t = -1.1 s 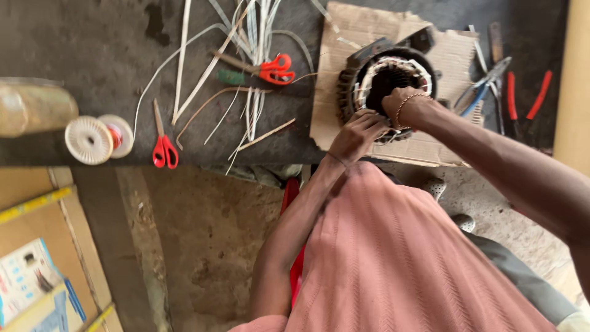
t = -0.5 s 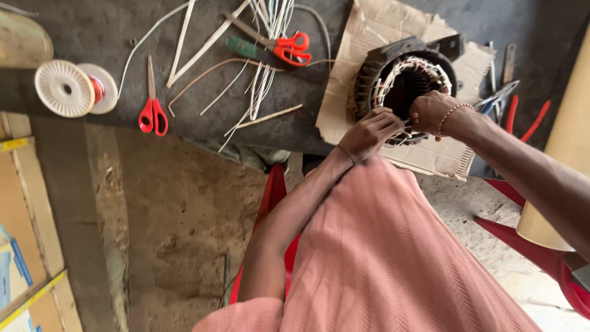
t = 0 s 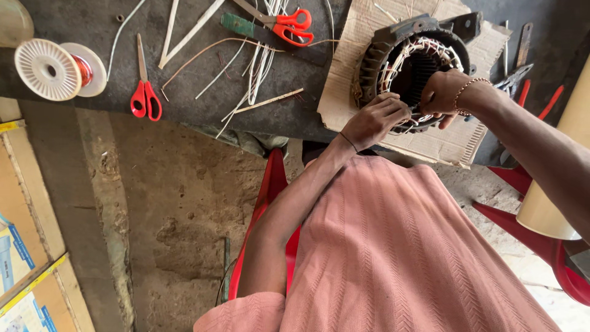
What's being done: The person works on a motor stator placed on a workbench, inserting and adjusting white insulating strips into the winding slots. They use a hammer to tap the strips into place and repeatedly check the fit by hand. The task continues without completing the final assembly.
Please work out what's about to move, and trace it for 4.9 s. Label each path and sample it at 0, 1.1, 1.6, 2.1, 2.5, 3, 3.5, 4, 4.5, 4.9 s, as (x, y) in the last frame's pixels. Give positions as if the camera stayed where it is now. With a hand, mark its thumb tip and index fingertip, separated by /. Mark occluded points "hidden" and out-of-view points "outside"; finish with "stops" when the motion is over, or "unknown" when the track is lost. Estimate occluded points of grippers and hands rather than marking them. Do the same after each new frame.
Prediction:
thin white lacing strip: (414, 108) (419, 125) (417, 131) (416, 135) (426, 115) (419, 116) (419, 119) (419, 122) (419, 125) (409, 129)
left hand: (401, 119)/(408, 114) (399, 118)/(411, 112) (403, 122)/(411, 116) (401, 124)/(412, 116) (414, 121)/(405, 106) (420, 119)/(414, 84) (407, 90)/(410, 30) (418, 82)/(411, 31) (415, 117)/(416, 115) (406, 119)/(417, 117)
right hand: (422, 112)/(423, 116) (423, 128)/(437, 106) (424, 141)/(415, 138) (421, 145)/(405, 148) (447, 123)/(440, 124) (431, 105)/(424, 111) (417, 88)/(409, 94) (416, 88)/(409, 92) (431, 140)/(427, 136) (424, 169)/(417, 149)

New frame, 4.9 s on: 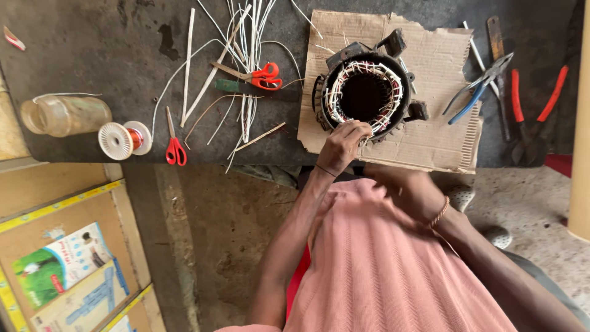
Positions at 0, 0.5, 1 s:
right hand: (381, 179)/(372, 160) (372, 119)/(379, 111) (392, 137)/(391, 129)

